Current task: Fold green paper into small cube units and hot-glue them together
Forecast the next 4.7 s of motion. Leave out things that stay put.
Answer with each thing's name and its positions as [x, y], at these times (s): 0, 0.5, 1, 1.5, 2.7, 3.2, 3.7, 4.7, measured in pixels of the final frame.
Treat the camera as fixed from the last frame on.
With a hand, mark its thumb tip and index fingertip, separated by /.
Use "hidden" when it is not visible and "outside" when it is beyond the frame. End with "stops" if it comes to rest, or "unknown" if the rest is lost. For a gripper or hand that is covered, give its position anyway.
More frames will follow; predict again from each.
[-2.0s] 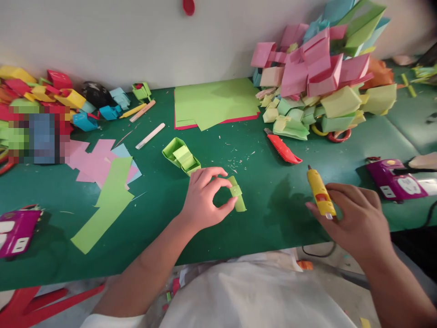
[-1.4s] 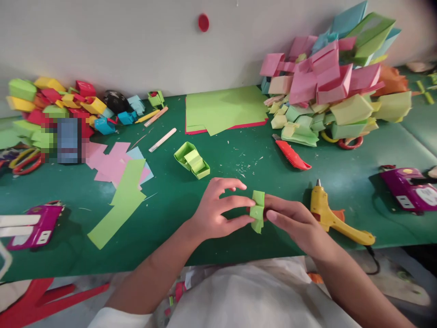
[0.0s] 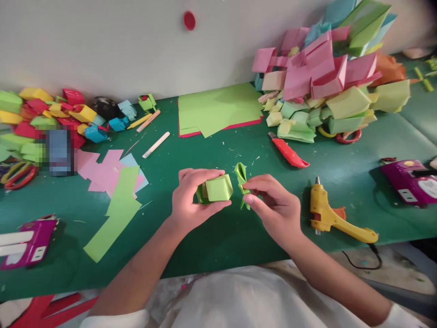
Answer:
small folded green paper piece: [242, 184] [233, 185] [233, 188] [232, 188] [230, 190] [227, 191] [234, 186] [234, 194]
green paper cube unit: [216, 189] [217, 191] [218, 193] [221, 194] [214, 197] [208, 199] [219, 199] [217, 197]
left hand: [234, 202]/[221, 175] [236, 201]/[224, 179] [235, 201]/[224, 182] [237, 203]/[225, 183] [233, 203]/[223, 186] [233, 204]/[220, 184] [234, 207]/[231, 187] [216, 199]/[214, 185]
right hand: [243, 195]/[242, 189] [235, 199]/[232, 190] [237, 199]/[231, 197] [238, 197]/[231, 197] [244, 200]/[229, 195] [235, 204]/[225, 192] [230, 203]/[238, 193] [231, 209]/[235, 196]

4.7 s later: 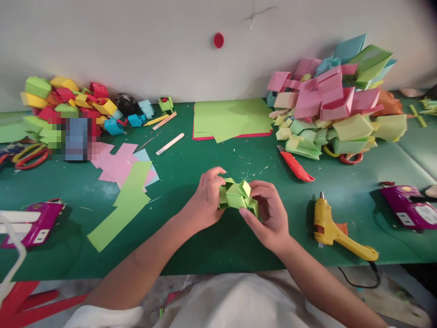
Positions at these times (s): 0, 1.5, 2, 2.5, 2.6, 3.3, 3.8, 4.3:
small folded green paper piece: [247, 197] [245, 217] hidden hidden hidden hidden hidden hidden
green paper cube unit: [234, 196] [243, 199] [242, 201] [240, 199] [240, 199] [238, 202] [240, 200] [223, 196]
left hand: [225, 200]/[228, 185] [233, 223]/[237, 194] [238, 219]/[245, 184] [230, 216]/[238, 184] [230, 216]/[238, 185] [230, 211]/[238, 192] [212, 193]/[217, 163] [165, 152]/[164, 149]
right hand: [243, 210]/[248, 198] [245, 210]/[251, 185] [247, 213]/[241, 186] [242, 216]/[243, 179] [241, 217]/[244, 180] [241, 214]/[236, 187] [246, 212]/[242, 189] [233, 206]/[222, 179]

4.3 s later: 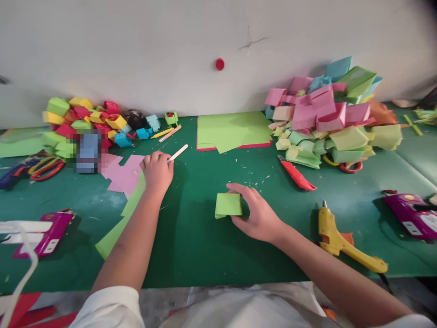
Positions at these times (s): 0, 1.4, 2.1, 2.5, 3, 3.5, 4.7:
white pen: [177, 153] [194, 164] [194, 163] [183, 148] [182, 169] [206, 193] [207, 197]
left hand: [171, 163]/[171, 160] [188, 167]/[191, 166] [188, 167]/[191, 163] [185, 158]/[185, 153] [200, 174]/[196, 175] [221, 195]/[219, 196] [222, 197]/[219, 199]

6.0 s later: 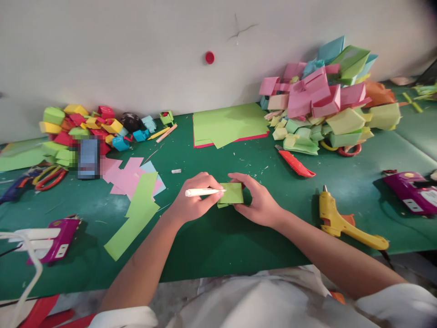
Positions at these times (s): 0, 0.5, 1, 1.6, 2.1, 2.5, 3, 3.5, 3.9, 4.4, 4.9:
white pen: [204, 192] [205, 192] [204, 192] [210, 193] [212, 194] [213, 197] stops
left hand: [221, 191]/[220, 194] [221, 192]/[221, 195] [221, 190]/[220, 194] [225, 190]/[225, 193] [227, 192]/[226, 195] [227, 194]/[227, 197] [226, 195]/[226, 197] [228, 198]/[227, 199] stops

